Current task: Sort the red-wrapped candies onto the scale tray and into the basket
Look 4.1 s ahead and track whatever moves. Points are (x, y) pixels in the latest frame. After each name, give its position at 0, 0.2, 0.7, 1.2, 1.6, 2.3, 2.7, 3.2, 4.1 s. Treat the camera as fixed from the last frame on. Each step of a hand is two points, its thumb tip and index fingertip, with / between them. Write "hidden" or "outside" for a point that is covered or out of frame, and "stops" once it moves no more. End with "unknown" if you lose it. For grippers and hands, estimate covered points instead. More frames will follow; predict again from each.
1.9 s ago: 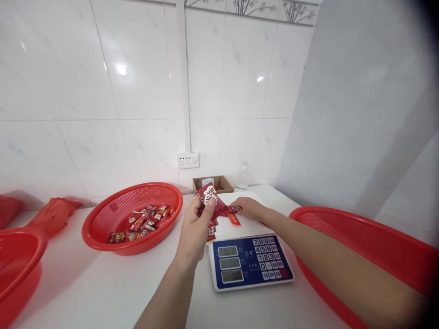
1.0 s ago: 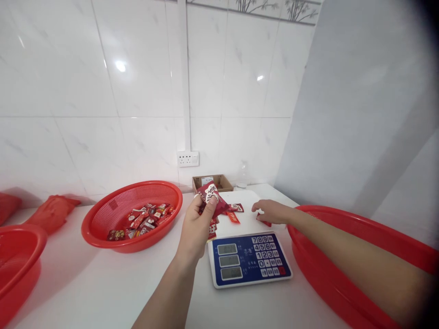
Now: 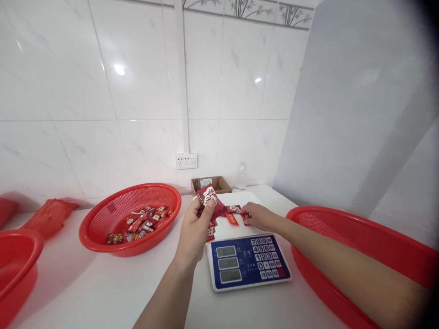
right hand: (246, 222)/(240, 215) (245, 222)/(239, 219) (245, 221)/(239, 219) (243, 220)/(237, 218) (245, 214)/(239, 212) (243, 220)/(238, 219) (244, 218)/(238, 219) (242, 225)/(242, 221) (247, 217)/(254, 221)

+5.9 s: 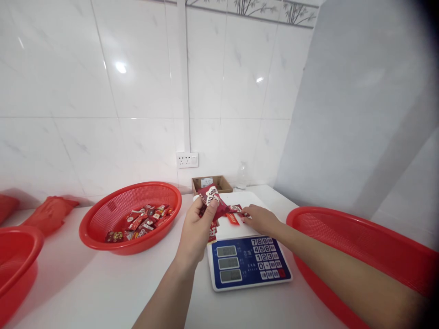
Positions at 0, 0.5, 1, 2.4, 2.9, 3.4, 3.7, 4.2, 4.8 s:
dark red packet with white label: (212, 196) (211, 197) (224, 204) (225, 205) (232, 215) (234, 212) (239, 214) (259, 206) (256, 209)
red candy with dark picture: hidden hidden hidden hidden (220, 219) (218, 216) (220, 219) (210, 213) (211, 212)
left hand: (219, 199)/(218, 199) (218, 199)/(217, 199) (230, 209)/(229, 206) (230, 210)/(229, 211) (234, 217)/(233, 220) (232, 214)/(232, 221) (234, 215)/(233, 220) (224, 206)/(224, 210) (225, 207)/(225, 211)
right hand: (243, 217)/(241, 216) (243, 214)/(241, 213) (230, 194)/(227, 201) (240, 200)/(238, 205) (233, 208)/(232, 212) (234, 203)/(236, 208) (237, 205)/(241, 210) (261, 202)/(261, 203) (259, 213)/(249, 211)

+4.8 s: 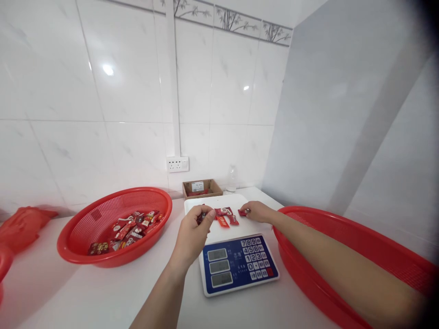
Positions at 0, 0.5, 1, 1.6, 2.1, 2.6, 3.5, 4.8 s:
right hand: (248, 215)/(239, 213) (242, 212)/(233, 210) (241, 212)/(232, 211) (248, 181)/(244, 176) (242, 211)/(236, 211) stops

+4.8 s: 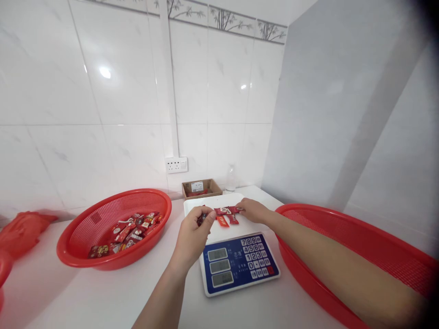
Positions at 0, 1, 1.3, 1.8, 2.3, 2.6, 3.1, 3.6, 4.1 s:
red candy with dark picture: (201, 218) (205, 213) (210, 203) (215, 205) (217, 207) (221, 201) (248, 219) stops
left hand: (215, 211)/(215, 216) (215, 213)/(206, 196) (210, 207)/(209, 218) (215, 210)/(212, 223) (212, 209)/(211, 222) (206, 205)/(206, 220) (203, 204)/(205, 218) (205, 205)/(205, 218) (206, 205)/(208, 219)
right hand: (241, 211)/(236, 212) (208, 209)/(217, 217) (211, 198)/(219, 207) (211, 205)/(217, 216) (213, 197)/(221, 208) (222, 191)/(227, 202) (251, 219)/(245, 221) (250, 224)/(245, 223) (250, 222)/(244, 221)

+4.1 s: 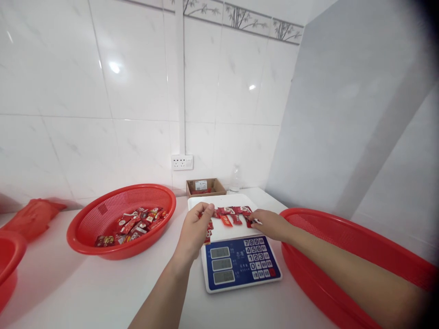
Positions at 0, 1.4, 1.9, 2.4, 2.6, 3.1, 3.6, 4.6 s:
bright red candy with yellow lettering: hidden (191, 215) (201, 215) (221, 203) (216, 202) (223, 206) (224, 209) (225, 212)
red candy with gold edge: (209, 233) (206, 212) (218, 220) (241, 206) (241, 204) (250, 201) (246, 208) (245, 208)
left hand: (214, 203)/(214, 216) (197, 207)/(189, 193) (201, 205)/(194, 193) (218, 203)/(221, 207) (212, 202)/(216, 208) (222, 205)/(224, 215) (219, 203)/(220, 216) (216, 202)/(216, 222)
right hand: (254, 223)/(248, 221) (207, 215)/(204, 210) (203, 228)/(204, 217) (223, 201)/(224, 209) (226, 199)/(228, 208) (238, 194)/(233, 206) (228, 201)/(232, 214) (227, 200)/(233, 217)

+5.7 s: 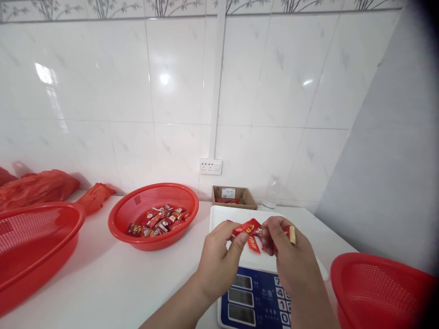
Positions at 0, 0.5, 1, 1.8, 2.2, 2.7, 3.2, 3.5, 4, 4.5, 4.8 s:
bright red candy with yellow lettering: (248, 229) (246, 233) (237, 228) (233, 237) (236, 243) (239, 242) (244, 241) stops
red candy with gold edge: (289, 234) (274, 243) (300, 238) (360, 257) (326, 240) (247, 237) (250, 239) (256, 212) (248, 216) (247, 217) hidden
left hand: (246, 232)/(253, 236) (252, 236)/(249, 254) (242, 228)/(247, 227) (234, 243)/(240, 249) (237, 246)/(243, 249) (255, 241)/(256, 237) (250, 236)/(253, 238) (253, 206)/(246, 211) (252, 207)/(248, 205) (252, 212)/(249, 208) unknown
right hand: (266, 218)/(263, 231) (249, 227)/(256, 247) (273, 217)/(277, 232) (337, 223)/(341, 240) (296, 214)/(302, 221) (247, 238)/(243, 214) (246, 240)/(243, 209) (274, 223)/(274, 204) (384, 235)/(400, 228) (381, 235)/(394, 229) (376, 237)/(390, 230)

